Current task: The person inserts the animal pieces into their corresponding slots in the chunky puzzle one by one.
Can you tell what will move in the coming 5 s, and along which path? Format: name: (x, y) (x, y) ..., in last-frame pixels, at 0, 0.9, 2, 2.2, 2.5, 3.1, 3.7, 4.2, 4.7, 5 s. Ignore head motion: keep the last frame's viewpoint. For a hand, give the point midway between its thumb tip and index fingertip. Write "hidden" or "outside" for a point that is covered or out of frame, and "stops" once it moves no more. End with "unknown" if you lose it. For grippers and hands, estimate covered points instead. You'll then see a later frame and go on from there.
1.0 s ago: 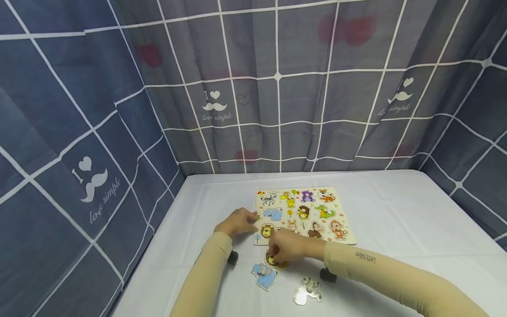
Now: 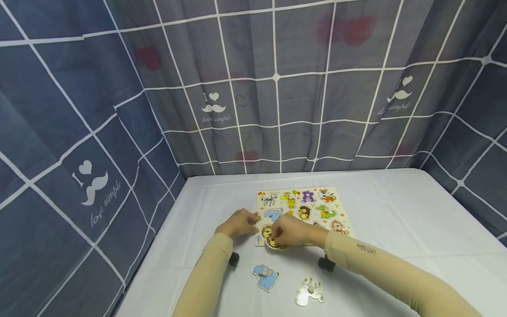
yellow lion puzzle piece: (274, 243) (270, 233) (271, 235) (270, 234) stops
right hand: (273, 245) (268, 232) (268, 235) (267, 235) (266, 235) (266, 234) (262, 247) (261, 261) (261, 274) (259, 277)

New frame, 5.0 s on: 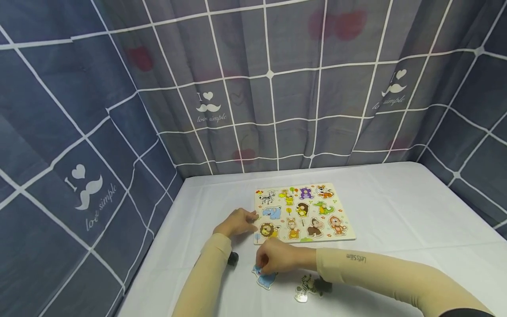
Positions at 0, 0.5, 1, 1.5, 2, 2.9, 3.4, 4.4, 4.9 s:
blue elephant puzzle piece: (265, 277) (265, 278) (265, 273) (267, 260) (273, 248) (279, 231) (280, 221) (275, 216) (274, 215)
right hand: (258, 276) (259, 278) (260, 273) (263, 260) (270, 247) (275, 231) (277, 221) (272, 216) (270, 215)

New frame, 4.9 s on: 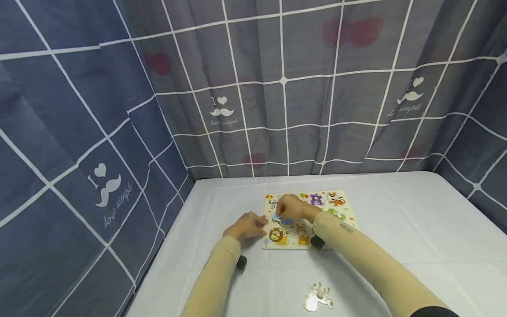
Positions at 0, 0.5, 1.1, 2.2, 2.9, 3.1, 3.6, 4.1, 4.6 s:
right hand: (279, 220) (278, 220) (277, 220) (281, 218) (278, 250) (282, 259) (302, 276) (311, 295) (317, 299)

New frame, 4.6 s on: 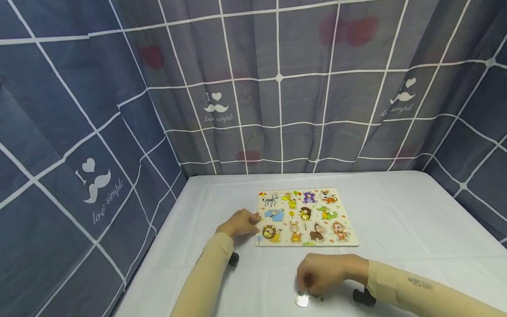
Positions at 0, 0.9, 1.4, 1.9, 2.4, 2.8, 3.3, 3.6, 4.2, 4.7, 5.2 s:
white zebra puzzle piece: (307, 297) (306, 295) (294, 281) (287, 262) (285, 244) (284, 235) (285, 224) (286, 221) (284, 216) (280, 209) (274, 204)
right hand: (309, 296) (310, 296) (300, 284) (291, 267) (288, 251) (285, 241) (283, 226) (285, 220) (282, 213) (281, 209) (278, 203)

